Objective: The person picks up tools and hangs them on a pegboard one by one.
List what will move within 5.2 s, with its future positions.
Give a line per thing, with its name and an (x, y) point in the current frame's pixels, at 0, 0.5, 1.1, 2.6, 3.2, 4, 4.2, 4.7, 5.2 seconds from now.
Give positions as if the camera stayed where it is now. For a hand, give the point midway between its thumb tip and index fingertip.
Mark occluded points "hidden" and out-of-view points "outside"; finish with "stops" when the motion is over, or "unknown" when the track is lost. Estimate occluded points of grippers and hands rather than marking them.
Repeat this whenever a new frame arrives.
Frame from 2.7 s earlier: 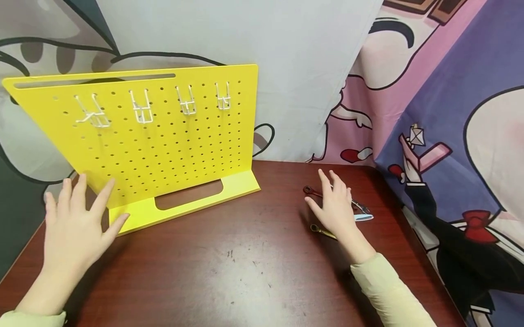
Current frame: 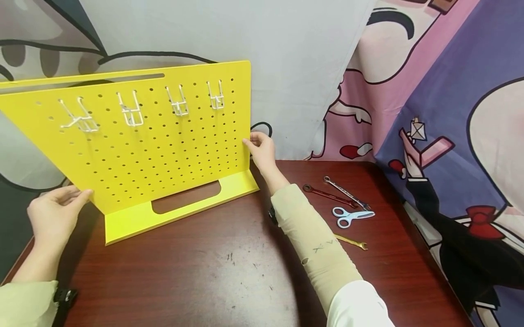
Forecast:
yellow pegboard stand: (161, 143) (179, 142) (214, 137) (245, 138) stops
left hand: (79, 191) (97, 182) (135, 164) (169, 158) (141, 111) (148, 56) (161, 60) (171, 69) (171, 69)
right hand: (244, 137) (256, 139) (284, 144) (312, 150) stops

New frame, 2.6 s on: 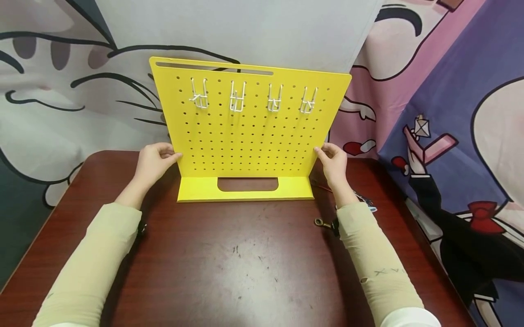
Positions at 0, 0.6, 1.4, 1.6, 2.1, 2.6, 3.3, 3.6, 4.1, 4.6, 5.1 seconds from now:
silver wrench: (359, 195) (359, 195) (359, 195) (359, 195) (359, 195) (359, 195) (359, 195) (359, 195) (359, 195) (341, 182) (341, 181)
left hand: (176, 152) (150, 106) (159, 51) (171, 54) (181, 63) stops
right hand: (317, 147) (316, 147) (317, 147) (317, 146) (317, 146) (318, 147) (339, 162) (342, 173) (343, 179) (340, 182) (340, 182)

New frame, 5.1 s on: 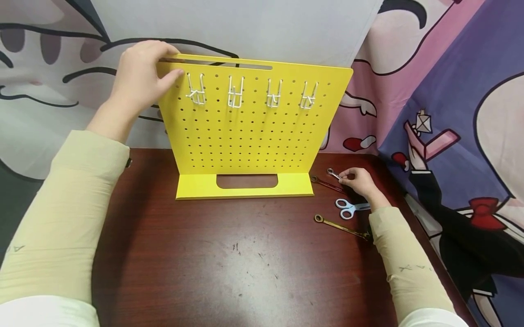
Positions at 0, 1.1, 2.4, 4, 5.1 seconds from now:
silver wrench: (345, 181) (352, 175) (328, 156) (306, 133) (303, 125)
right hand: (341, 180) (345, 166) (325, 142) (306, 120) (304, 116)

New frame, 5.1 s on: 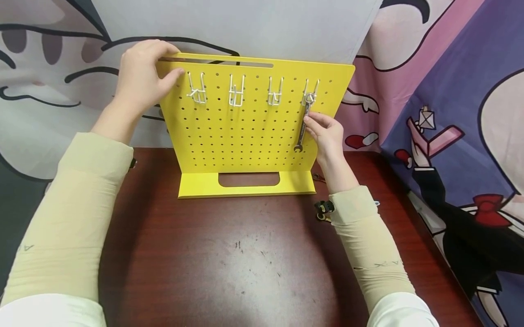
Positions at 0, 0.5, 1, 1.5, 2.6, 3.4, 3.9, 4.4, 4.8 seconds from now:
dark red wrench: (322, 180) (322, 180) (322, 180) (322, 180) (332, 183) (332, 182) (333, 183) (336, 182) (336, 176)
right hand: (305, 114) (312, 123) (320, 149) (324, 169) (329, 181) (328, 182) (330, 184) (334, 179) (331, 174)

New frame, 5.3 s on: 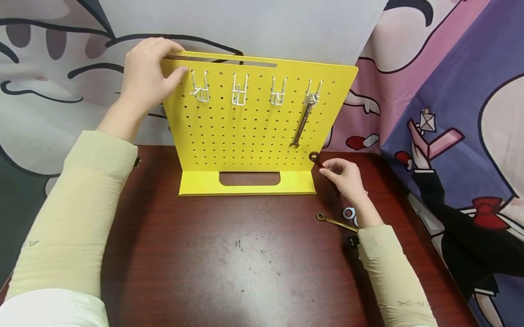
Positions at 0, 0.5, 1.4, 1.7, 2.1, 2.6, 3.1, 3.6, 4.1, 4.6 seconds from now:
dark red wrench: (329, 173) (310, 167) (285, 136) (282, 132) (278, 130) (275, 126) (273, 123) stops
light blue scissors: (352, 213) (370, 216) (364, 210) stops
right hand: (322, 168) (307, 159) (283, 126) (279, 120) (276, 116) (275, 113) (275, 116) (279, 127) (289, 150) (306, 172)

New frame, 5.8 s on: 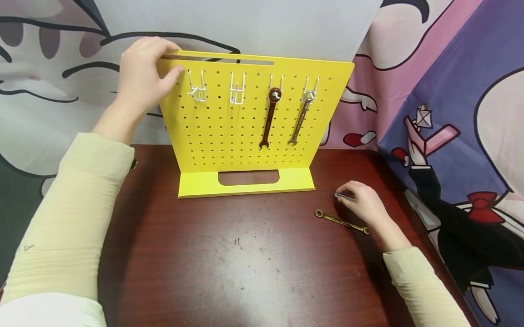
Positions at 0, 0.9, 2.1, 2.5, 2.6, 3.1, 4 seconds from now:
light blue scissors: (344, 197) (344, 197) (363, 204) (362, 203) (361, 203) (361, 203) (364, 191)
right hand: (339, 196) (354, 202) (373, 205) (376, 210) (378, 210) (381, 210) (382, 188)

